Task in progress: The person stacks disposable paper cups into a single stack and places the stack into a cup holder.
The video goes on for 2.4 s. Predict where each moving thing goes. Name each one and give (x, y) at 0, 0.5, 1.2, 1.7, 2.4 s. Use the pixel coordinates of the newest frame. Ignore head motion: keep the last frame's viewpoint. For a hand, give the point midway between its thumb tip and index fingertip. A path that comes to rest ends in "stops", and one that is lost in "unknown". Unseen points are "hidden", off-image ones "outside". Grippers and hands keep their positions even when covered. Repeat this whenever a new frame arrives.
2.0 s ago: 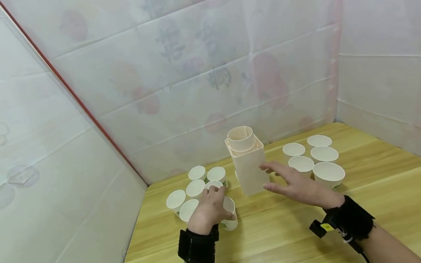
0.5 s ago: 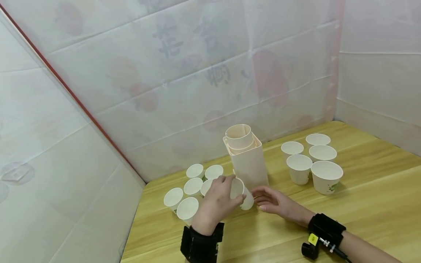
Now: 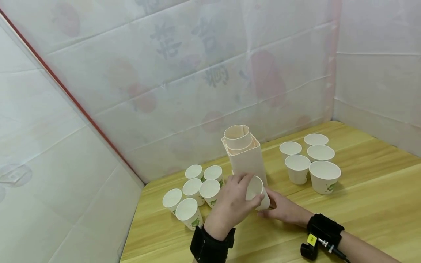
white paper cup with green logo: (257, 194) (264, 200) (262, 204) (261, 204) hidden
left hand: (263, 187) (271, 199) (268, 201) (237, 183) unknown

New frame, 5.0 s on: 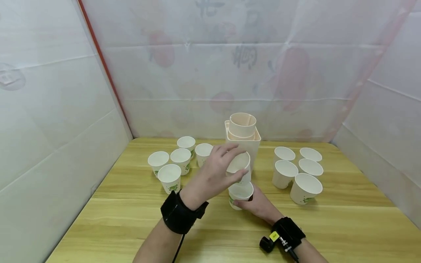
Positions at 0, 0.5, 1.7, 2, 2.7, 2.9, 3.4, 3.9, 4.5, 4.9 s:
white paper cup with green logo: (240, 196) (239, 200) (237, 204) (237, 203) (238, 200) stops
white paper cup with green logo: (239, 168) (244, 181) (244, 192) stops
white paper cup with green logo: (170, 179) (170, 179) (170, 179) (170, 179) (170, 179) (170, 179) (177, 180) (183, 176) (223, 158) (241, 166)
left hand: (248, 162) (256, 176) (254, 194) (250, 185) (182, 164) (179, 172) (179, 176) (186, 167) (220, 149) (241, 158)

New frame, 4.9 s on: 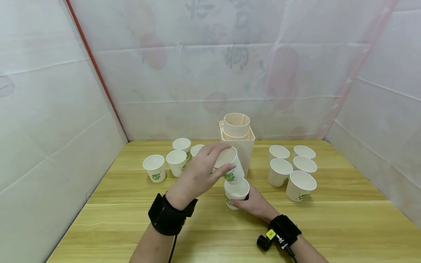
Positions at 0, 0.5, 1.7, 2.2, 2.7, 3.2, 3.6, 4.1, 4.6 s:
white paper cup with green logo: (230, 165) (238, 180) (241, 189) (239, 188) stops
white paper cup with green logo: (155, 168) (155, 168) (155, 168) (155, 168) (155, 168) (155, 168) (155, 168) (161, 172) (155, 155)
left hand: (235, 158) (247, 175) (248, 190) (244, 183) (213, 155) (172, 150) (162, 160) (161, 164) (156, 159)

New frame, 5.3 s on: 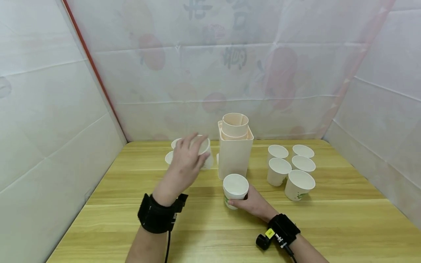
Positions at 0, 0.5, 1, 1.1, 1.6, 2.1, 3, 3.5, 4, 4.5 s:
white paper cup with green logo: (203, 151) (235, 164) (241, 174) (242, 176) (243, 186) (242, 188) (236, 186) stops
white paper cup with green logo: (170, 159) (170, 159) (170, 159) (170, 159) (170, 159) (170, 159) (170, 159) (170, 159) (180, 163) (181, 154)
left hand: (210, 145) (244, 164) (251, 172) (251, 175) (249, 188) (247, 188) (204, 151) (182, 151) (181, 154) (184, 147)

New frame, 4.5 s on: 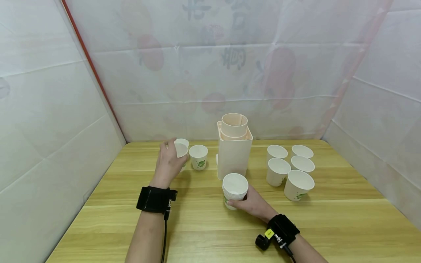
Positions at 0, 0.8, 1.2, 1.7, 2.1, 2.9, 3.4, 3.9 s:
white paper cup with green logo: (180, 155) (232, 164) (239, 173) (241, 182) (241, 185) (238, 184) stops
left hand: (183, 148) (235, 156) (242, 166) (246, 179) (247, 186) (228, 161) (192, 136) (186, 147)

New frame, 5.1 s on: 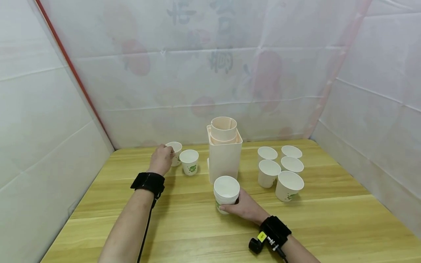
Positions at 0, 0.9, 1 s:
white paper cup with green logo: (174, 153) (170, 142) hidden
left hand: (175, 156) (171, 141) unknown

